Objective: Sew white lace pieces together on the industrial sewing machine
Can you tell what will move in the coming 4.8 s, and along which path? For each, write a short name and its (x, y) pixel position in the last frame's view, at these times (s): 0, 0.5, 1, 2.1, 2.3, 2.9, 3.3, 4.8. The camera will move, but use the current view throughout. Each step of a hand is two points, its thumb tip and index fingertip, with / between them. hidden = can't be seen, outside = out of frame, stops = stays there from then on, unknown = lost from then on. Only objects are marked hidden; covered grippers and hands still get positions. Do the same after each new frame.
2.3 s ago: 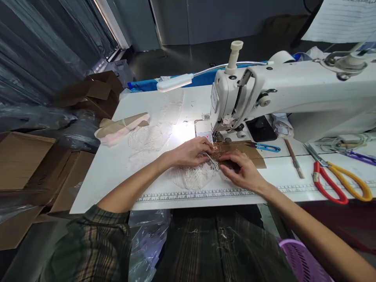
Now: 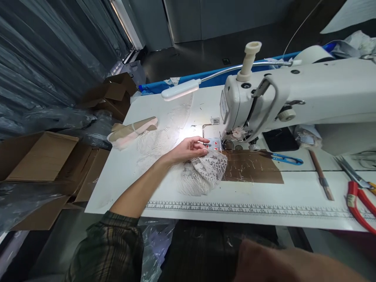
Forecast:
white lace piece: (203, 172) (203, 173) (203, 174) (211, 176) (211, 174) (206, 171) (212, 173) (209, 173)
left hand: (207, 152)/(211, 144) (207, 156)/(213, 148) (206, 163)/(218, 148) (214, 170)/(218, 172) (210, 170)/(216, 173) (201, 154)/(202, 154) (202, 164)/(198, 166) (213, 160)/(209, 154)

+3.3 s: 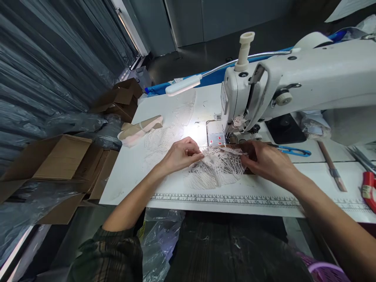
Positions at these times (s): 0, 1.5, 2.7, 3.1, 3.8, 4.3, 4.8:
white lace piece: (216, 167) (213, 165) (218, 167) (216, 169) (216, 165) (222, 163) (211, 161)
left hand: (206, 157)/(202, 158) (216, 152)/(213, 148) (218, 163)/(218, 145) (219, 166)/(217, 144) (209, 174)/(217, 164) (214, 157)/(212, 150) (207, 141)/(204, 146)
right hand: (242, 157)/(242, 149) (218, 151)/(219, 151) (224, 155)/(218, 152) (221, 163)/(219, 164) (236, 150)/(235, 151) (235, 152)/(233, 150) (226, 152)/(225, 155)

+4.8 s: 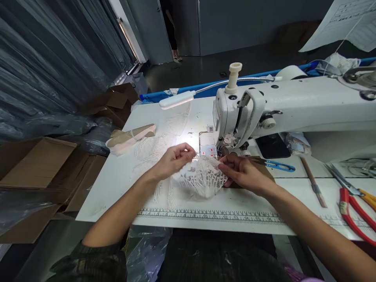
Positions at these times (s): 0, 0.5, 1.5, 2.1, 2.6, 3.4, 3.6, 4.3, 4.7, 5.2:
white lace piece: (202, 175) (200, 174) (206, 180) (211, 181) (210, 182) (216, 179) (218, 178) (182, 176) (189, 177) (192, 174)
left hand: (198, 155)/(196, 159) (206, 157)/(207, 157) (187, 167)/(186, 169) (202, 146)/(203, 147) (177, 157)/(179, 155) (175, 157)/(179, 154) (192, 173)/(195, 170) (155, 177)/(173, 175) (215, 163)/(214, 153) (211, 148)/(214, 148)
right hand: (217, 166)/(216, 169) (225, 165)/(226, 169) (230, 182)/(235, 186) (239, 204)/(248, 208) (241, 188)/(246, 189) (244, 174)/(241, 171) (243, 169)/(239, 168) (217, 184)/(204, 177) (219, 190)/(207, 181) (235, 160)/(226, 159)

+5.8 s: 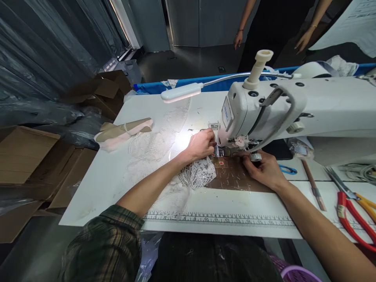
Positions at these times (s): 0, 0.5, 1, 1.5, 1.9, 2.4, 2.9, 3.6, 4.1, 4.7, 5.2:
white lace piece: (193, 175) (193, 174) (191, 177) (199, 177) (197, 179) (202, 180) (201, 182) (200, 182) (202, 181) (204, 183) (200, 171)
left hand: (209, 145)/(213, 147) (210, 138)/(209, 142) (204, 139)/(206, 138) (212, 182)/(213, 171) (221, 176)/(212, 168) (216, 172)/(217, 168) (221, 172)/(216, 166) (221, 171)/(216, 159) (221, 173)/(222, 170) (221, 185)/(225, 173) (210, 182)/(207, 180)
right hand: (245, 159)/(245, 166) (245, 159)/(240, 162) (232, 179)/(216, 173) (240, 164)/(229, 164) (239, 168)/(227, 164) (223, 168)/(215, 163) (224, 172)/(219, 171) (222, 175)/(218, 172) (226, 168)/(226, 169) (231, 184)/(231, 187) (229, 178)/(226, 173)

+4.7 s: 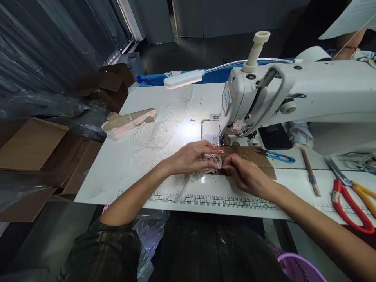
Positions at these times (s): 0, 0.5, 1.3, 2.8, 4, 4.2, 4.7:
white lace piece: (203, 167) (200, 158) (197, 160) (206, 160) (212, 177) (210, 173) (204, 166)
left hand: (219, 168)/(223, 158) (209, 168)/(206, 166) (211, 165)/(208, 169) (204, 160)/(205, 164) (225, 169)/(234, 156) (223, 164)/(217, 164) (218, 156)/(214, 160)
right hand: (229, 168)/(228, 171) (227, 164)/(225, 160) (212, 171)/(214, 174) (227, 163)/(227, 168) (219, 183)/(220, 181) (218, 173)/(219, 175) (218, 157)/(216, 164)

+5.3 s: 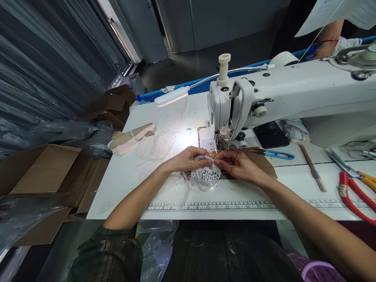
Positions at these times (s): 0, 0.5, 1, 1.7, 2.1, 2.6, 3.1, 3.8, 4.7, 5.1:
white lace piece: (203, 173) (200, 168) (202, 165) (196, 164) (206, 166) (205, 167) (200, 170) stops
left hand: (215, 163)/(213, 168) (208, 156)/(206, 160) (228, 173)/(219, 161) (216, 164)/(218, 166) (228, 177)/(216, 161) (221, 162)/(220, 158) (211, 154)/(213, 155) (206, 154)/(215, 144) (208, 161)/(208, 150) (208, 160)/(209, 148)
right hand: (214, 162)/(216, 167) (226, 158)/(230, 165) (227, 148)/(225, 154) (231, 208)/(235, 222) (242, 172)/(251, 182) (236, 164)/(233, 165) (211, 162)/(212, 161) (213, 160)/(211, 156) (213, 158)/(213, 160) (213, 159)/(214, 161)

